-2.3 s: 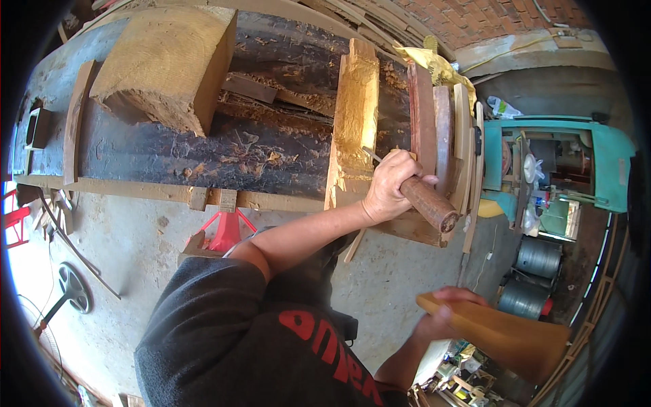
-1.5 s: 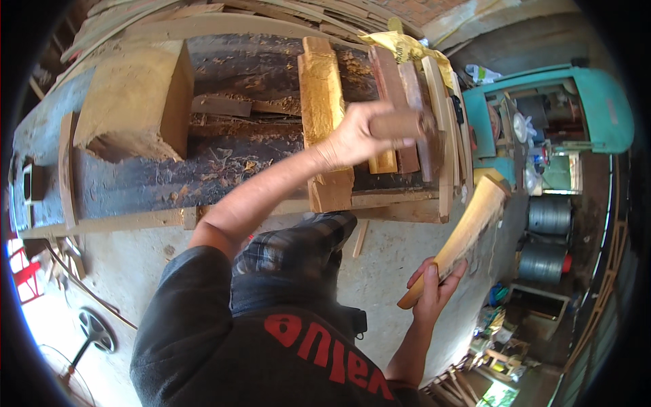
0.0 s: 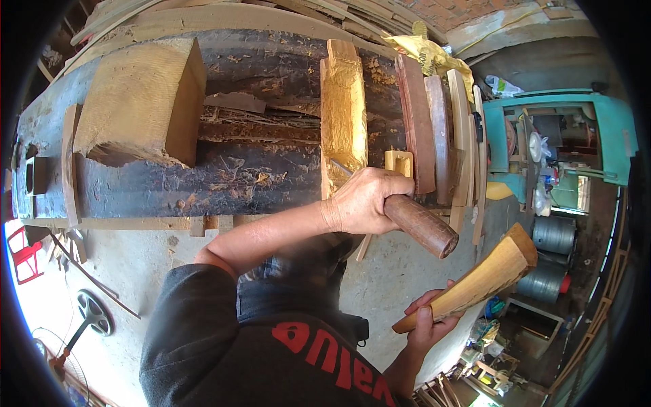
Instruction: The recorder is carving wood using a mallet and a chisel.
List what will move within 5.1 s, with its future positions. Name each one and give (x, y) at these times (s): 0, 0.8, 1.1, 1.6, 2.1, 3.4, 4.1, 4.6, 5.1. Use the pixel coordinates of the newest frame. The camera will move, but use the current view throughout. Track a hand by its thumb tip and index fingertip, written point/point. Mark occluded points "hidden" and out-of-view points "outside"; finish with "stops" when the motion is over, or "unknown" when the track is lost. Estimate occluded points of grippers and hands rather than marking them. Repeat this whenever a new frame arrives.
wooden-handled chisel: (399, 209) (400, 190) (403, 134) (408, 197) (400, 201) (393, 208) (385, 222) stops
wooden club mallet: (473, 285) (459, 259) (475, 257) (473, 283) (467, 290) (489, 309) (491, 339) (432, 280) (489, 340)
left hand: (402, 219)/(401, 203) (406, 198)/(399, 186) (426, 164)/(421, 141) (414, 219)/(410, 178) (410, 224)/(410, 181) (409, 211)/(398, 199) (407, 222)/(389, 211) (405, 224)/(388, 213) (400, 225)/(385, 214)
right hand: (425, 309)/(456, 280) (433, 301)/(454, 278) (437, 283)/(451, 261) (425, 304)/(447, 281) (428, 308)/(446, 282) (429, 325)/(459, 298) (415, 325)/(448, 305) (409, 325)/(437, 306) (424, 328)/(448, 308)

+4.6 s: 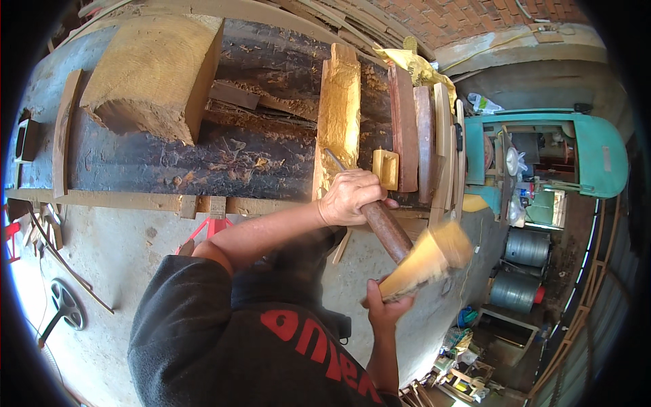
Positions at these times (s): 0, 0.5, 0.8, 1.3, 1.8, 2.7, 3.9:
wooden-handled chisel: (372, 210) (371, 211) (363, 204) (379, 198) (380, 178) (372, 188) (376, 181)
wooden club mallet: (420, 265) (480, 318) (462, 282) (473, 295) (469, 254) (440, 258) (491, 331)
left hand: (394, 213)/(379, 200) (389, 213)/(376, 201) (381, 203)/(369, 193) (397, 198)/(382, 188) (396, 175)/(380, 168) (391, 186)/(375, 177) (393, 179)/(375, 171)
right hand: (400, 308)/(425, 290) (416, 308)/(437, 291) (402, 292)/(428, 279) (421, 294)/(448, 279) (414, 277)/(453, 261) (391, 280)/(418, 266) (407, 294)/(446, 277)

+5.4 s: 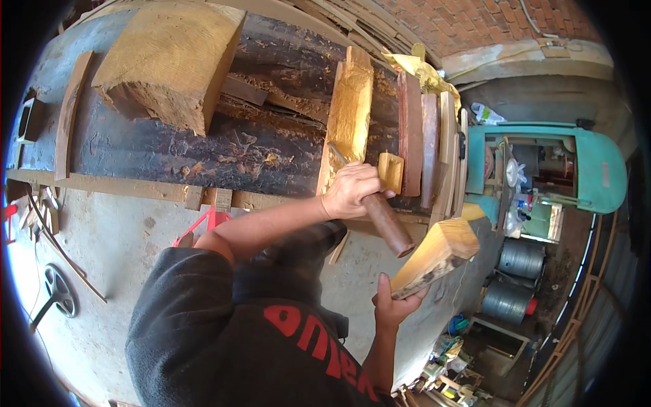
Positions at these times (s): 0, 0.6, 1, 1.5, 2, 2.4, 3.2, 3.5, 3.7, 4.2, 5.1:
wooden-handled chisel: (373, 205) (387, 192) (375, 190) (352, 217) (381, 202) (382, 184) (384, 203) (379, 190) (378, 186) (370, 206) (380, 183)
wooden club mallet: (429, 261) (436, 273) (386, 240) (427, 274) (439, 278) (496, 323) (445, 271) (472, 277) (462, 281) (421, 260) (470, 280)
left hand: (389, 201)/(376, 192) (400, 193)/(385, 183) (395, 199)/(383, 190) (373, 216)/(361, 203) (396, 203)/(384, 191) (397, 190)/(384, 177) (398, 205)/(386, 193) (392, 191)/(377, 180) (393, 187)/(378, 177) (382, 206)/(374, 197) (391, 186)/(382, 174)
right hand: (378, 278)/(415, 266) (386, 285)/(413, 274) (366, 275)/(400, 262) (378, 284)/(419, 279) (392, 287)/(424, 280) (425, 309)/(462, 289) (397, 288)/(423, 275) (423, 289)/(448, 276) (426, 304)/(454, 286) (374, 279)/(406, 268) (414, 291)/(438, 276)

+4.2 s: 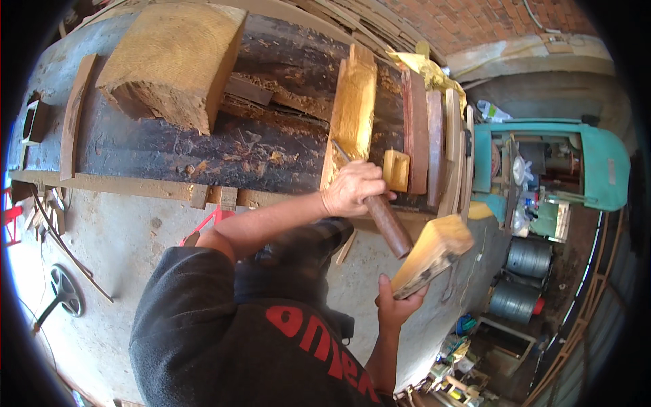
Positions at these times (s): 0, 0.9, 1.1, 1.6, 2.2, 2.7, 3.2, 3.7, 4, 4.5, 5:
wooden-handled chisel: (375, 205) (385, 181) (383, 181) (371, 197) (381, 200) (375, 171) (373, 205) (366, 95) (343, 95) (329, 123) (321, 105)
wooden club mallet: (427, 259) (476, 279) (434, 244) (464, 284) (432, 264) (429, 240) (434, 254) (414, 257) (381, 234) (371, 239) (370, 251)
left hand: (387, 204)/(379, 195) (396, 184)/(386, 172) (397, 183)/(385, 171) (387, 200)/(375, 188) (390, 203)/(389, 192) (395, 174)/(380, 165) (379, 202)/(377, 192) (395, 111)/(378, 110) (355, 114)/(336, 100) (330, 135)/(321, 119) (321, 124)/(320, 107)
right hand: (379, 278)/(412, 267) (420, 291)/(444, 275) (408, 288)/(437, 274) (398, 285)/(436, 278) (393, 283)/(415, 272) (389, 275)/(433, 257) (382, 277)/(412, 261) (383, 274)/(397, 266) (360, 253)/(371, 248) (353, 257)/(362, 253) (354, 267)/(361, 262)

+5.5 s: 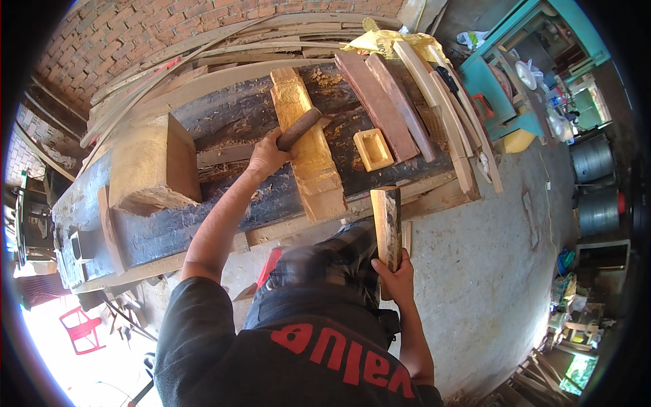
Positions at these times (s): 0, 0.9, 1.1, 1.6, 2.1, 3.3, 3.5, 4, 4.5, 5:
wooden-handled chisel: (288, 138) (353, 186) (343, 178) (339, 182) (343, 189) (342, 189) (342, 191) (341, 193) (343, 173) (346, 183)
wooden club mallet: (387, 236) (462, 268) (451, 302) (403, 230) (385, 238) (387, 238) (435, 290) (412, 242) (390, 218) (452, 272)
left hand: (294, 155)/(282, 138) (367, 188)/(358, 174) (363, 184)/(348, 171) (362, 170)/(344, 169) (363, 193)/(348, 181) (363, 181)/(348, 177) (358, 182)/(345, 179) (354, 181)/(346, 179) (356, 166)/(346, 163) (358, 172)/(349, 171)
right hand: (375, 261)/(387, 252) (399, 286)/(428, 262) (392, 288)/(414, 263) (374, 262)/(396, 245) (368, 267)/(390, 247) (373, 259)/(388, 246) (376, 267)/(393, 252) (376, 265)/(406, 241) (372, 253)/(392, 238) (379, 270)/(401, 247)

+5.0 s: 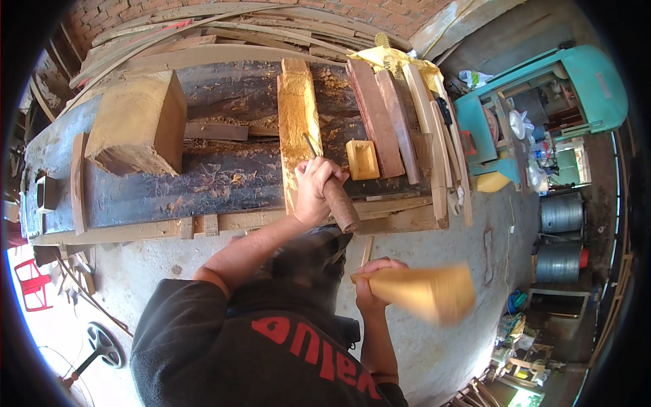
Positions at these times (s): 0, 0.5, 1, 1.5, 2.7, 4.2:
wooden-handled chisel: (332, 187) (329, 189) (325, 182) (320, 193) (321, 185) (317, 179)
wooden club mallet: (419, 290) (408, 256) (372, 227) (391, 307) (374, 225) (358, 228)
left hand: (345, 180)/(338, 176) (344, 181)/(334, 178) (337, 172)/(329, 169) (336, 184)/(326, 182) (335, 176)/(326, 173) (330, 168)/(321, 167)
right hand: (349, 278)/(374, 260) (362, 273)/(388, 263) (343, 262)/(369, 246) (338, 273)/(354, 269) (344, 265)/(368, 249) (335, 264)/(358, 245)

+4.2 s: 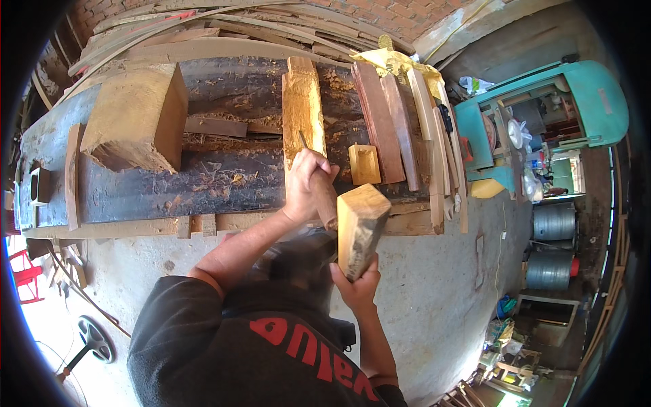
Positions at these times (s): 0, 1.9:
wooden-handled chisel: (319, 182) (326, 167)
wooden club mallet: (358, 232) (406, 248)
left hand: (333, 172)/(324, 171) (344, 153)/(333, 147)
right hand: (334, 268)/(357, 249) (364, 281)/(384, 258)

